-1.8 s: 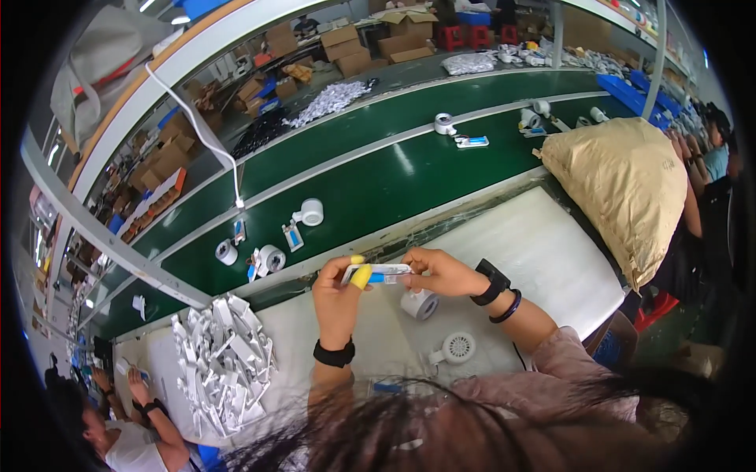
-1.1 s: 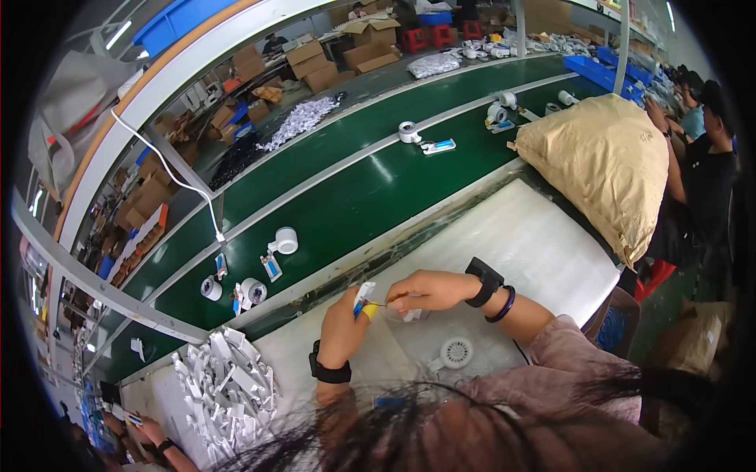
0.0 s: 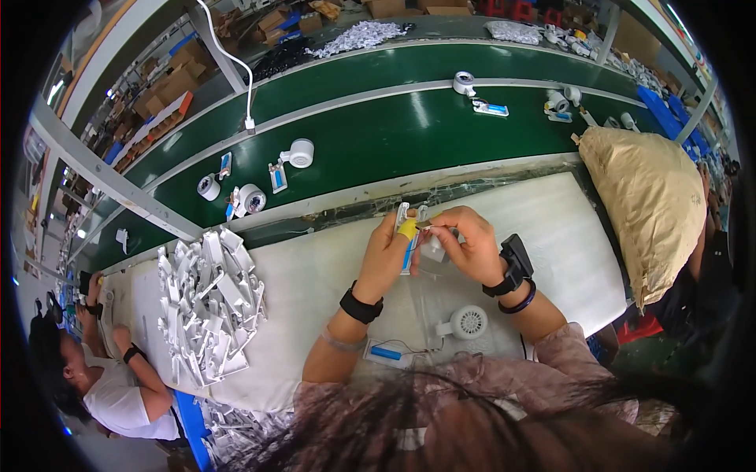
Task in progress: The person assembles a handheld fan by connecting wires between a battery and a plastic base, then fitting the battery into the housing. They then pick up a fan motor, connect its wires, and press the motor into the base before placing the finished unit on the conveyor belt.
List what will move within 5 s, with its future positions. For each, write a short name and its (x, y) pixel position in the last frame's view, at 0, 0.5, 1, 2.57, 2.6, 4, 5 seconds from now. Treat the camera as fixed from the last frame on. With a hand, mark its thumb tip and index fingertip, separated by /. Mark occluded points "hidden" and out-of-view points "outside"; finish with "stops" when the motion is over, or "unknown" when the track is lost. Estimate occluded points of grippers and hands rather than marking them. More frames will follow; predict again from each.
white handheld fan with blue battery: (417, 240) (425, 237) (426, 238) (432, 234) (433, 234) (324, 145) (324, 145)
white handheld fan with blue battery: (441, 332) (441, 332) (441, 332) (441, 332) (441, 332) (441, 332) (413, 273)
left hand: (409, 225)/(418, 216) (413, 242)/(421, 215) (418, 243)/(423, 221) (430, 244)/(425, 216) (430, 244)/(425, 216) (362, 220)/(347, 190) (387, 259)/(385, 224)
right hand: (435, 232)/(434, 222) (436, 238)/(436, 233) (437, 236)/(439, 232) (438, 237)/(438, 230) (437, 236)/(438, 230) (422, 256)/(421, 251) (412, 269)/(408, 256)

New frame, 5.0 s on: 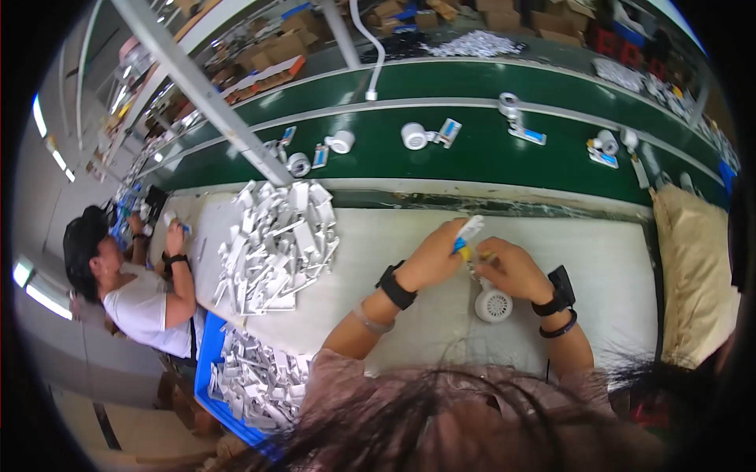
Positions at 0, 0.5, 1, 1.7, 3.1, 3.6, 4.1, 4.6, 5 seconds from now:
white handheld fan with blue battery: (481, 270) (491, 250) (507, 248) (484, 236) (500, 234) (503, 237) (500, 236) (437, 183) (371, 149)
left hand: (461, 252)/(469, 219) (478, 228)/(482, 200) (492, 252)/(497, 225) (478, 212)/(493, 219) (495, 244)/(507, 219) (501, 240)/(506, 223) (495, 236)/(501, 227) (420, 156)/(430, 166) (438, 139)/(443, 123)
right hand: (480, 268)/(480, 255) (500, 248)/(493, 251) (517, 243)/(523, 242) (512, 238)/(516, 235) (509, 244)/(511, 237) stops

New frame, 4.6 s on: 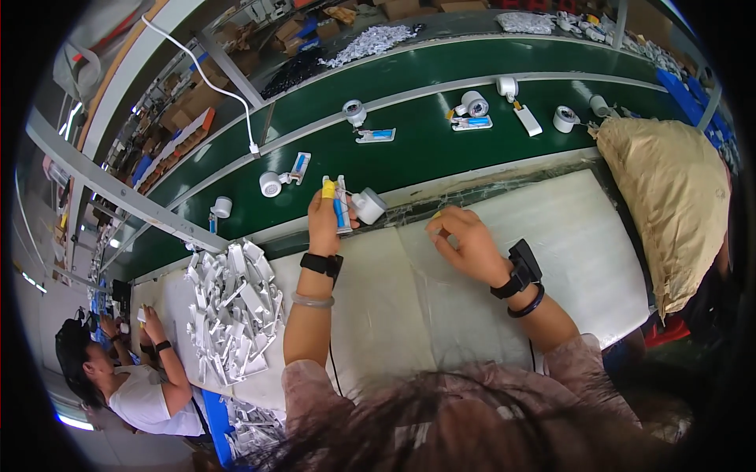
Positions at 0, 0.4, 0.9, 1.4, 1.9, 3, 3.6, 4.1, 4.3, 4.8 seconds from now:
white handheld fan with blue battery: (352, 206) (283, 192) stops
white handheld fan with blue battery: (364, 125) (364, 125) (349, 125) (398, 171) (425, 279) (422, 285) (403, 250) (408, 247) (408, 247) (416, 243)
left hand: (326, 187)/(341, 191) (346, 158)/(346, 140) (371, 139)/(371, 134) (374, 176)/(374, 166) (409, 288)/(412, 249) (435, 288)/(417, 258) (423, 248)/(413, 222) (402, 235)/(409, 223) (406, 241)/(410, 224) (417, 252)/(422, 229)
right hand: (438, 238)/(433, 231) (440, 241)/(436, 235) (435, 251)/(429, 247) (439, 225)/(439, 205) (426, 256)/(425, 251) (440, 265)/(433, 264) (437, 240)/(427, 228) (435, 247)/(434, 229) (431, 247)/(429, 236) (439, 246)/(433, 242)

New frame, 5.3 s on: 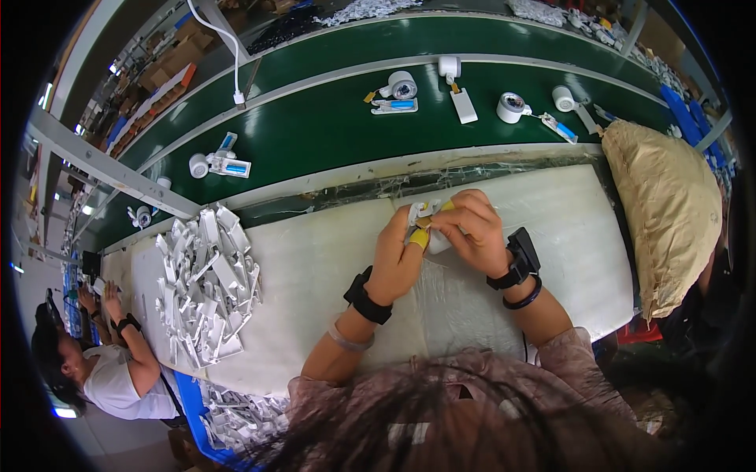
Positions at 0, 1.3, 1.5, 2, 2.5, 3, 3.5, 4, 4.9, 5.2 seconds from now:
white handheld fan with blue battery: (428, 223) (429, 227) (424, 230) (422, 230) (317, 181) (251, 138) stops
white handheld fan with blue battery: (397, 94) (397, 94) (397, 94) (397, 94) (397, 94) (361, 97) (370, 117) (457, 226) (417, 229) (411, 240)
left hand: (420, 235)/(426, 213) (426, 230)/(430, 214) (425, 227)/(432, 217) (420, 225)/(426, 226) (295, 157)/(303, 157) (346, 130)/(350, 118) (364, 147)/(370, 130) (405, 199)/(396, 180) (395, 226)/(386, 194) (402, 221)/(409, 209)
right hand: (439, 226)/(437, 219) (439, 229)/(438, 220) (439, 229)/(437, 222) (434, 228)/(434, 221) (437, 222)/(434, 213) (434, 224)/(431, 218) (436, 222)/(433, 214) (426, 224)/(423, 211) (439, 241)/(432, 231) (442, 221)/(441, 215)

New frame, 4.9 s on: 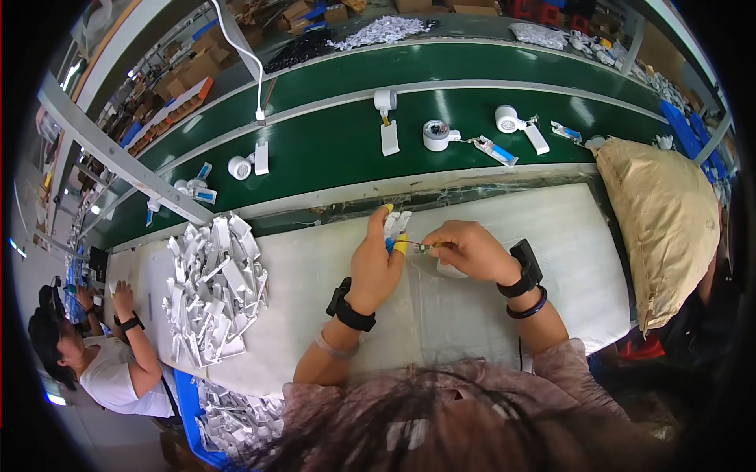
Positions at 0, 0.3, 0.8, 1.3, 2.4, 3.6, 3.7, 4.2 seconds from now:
white handheld fan with blue battery: (410, 238) (406, 248) (410, 244) (414, 245) (412, 249) (262, 145) stops
white handheld fan with blue battery: (387, 120) (387, 120) (387, 120) (387, 120) (387, 120) (330, 129) (335, 137) (431, 263)
left hand: (395, 241)/(386, 210) (400, 235)/(408, 225) (408, 256)/(413, 226) (411, 257)/(415, 231) (408, 249)/(415, 237) (334, 148)/(325, 146) (330, 145)/(329, 147) (407, 274)/(412, 257)
right hand: (434, 254)/(428, 245) (437, 236)/(436, 230) (431, 248)/(427, 242) (432, 249)/(428, 243) (428, 250)/(423, 245) (428, 240)/(424, 233) (428, 240)/(426, 232) (419, 260)/(414, 243)

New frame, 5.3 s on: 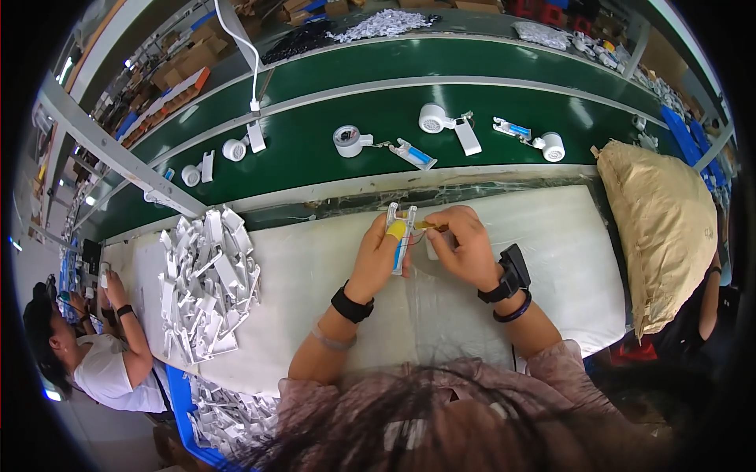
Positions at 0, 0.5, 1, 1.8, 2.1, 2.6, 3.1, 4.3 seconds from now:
white handheld fan with blue battery: (409, 237) (414, 240) (417, 238) (419, 243) (415, 244) (318, 201) (251, 179) (251, 179)
white handheld fan with blue battery: (380, 146) (380, 146) (380, 146) (380, 146) (380, 146) (380, 146) (380, 146) (320, 154)
left hand: (398, 226)/(408, 216) (408, 243)/(416, 217) (412, 250)/(420, 226) (417, 248)/(418, 229) (410, 240)/(416, 235) (296, 180)/(304, 183) (322, 165)/(312, 166) (341, 153)/(339, 155)
right hand: (433, 232)/(434, 222) (432, 241)/(431, 235) (433, 241)/(432, 234) (431, 242)/(430, 236) (427, 244)/(426, 238) (427, 236)/(426, 227) (424, 242)/(421, 234) (429, 235)/(426, 230)

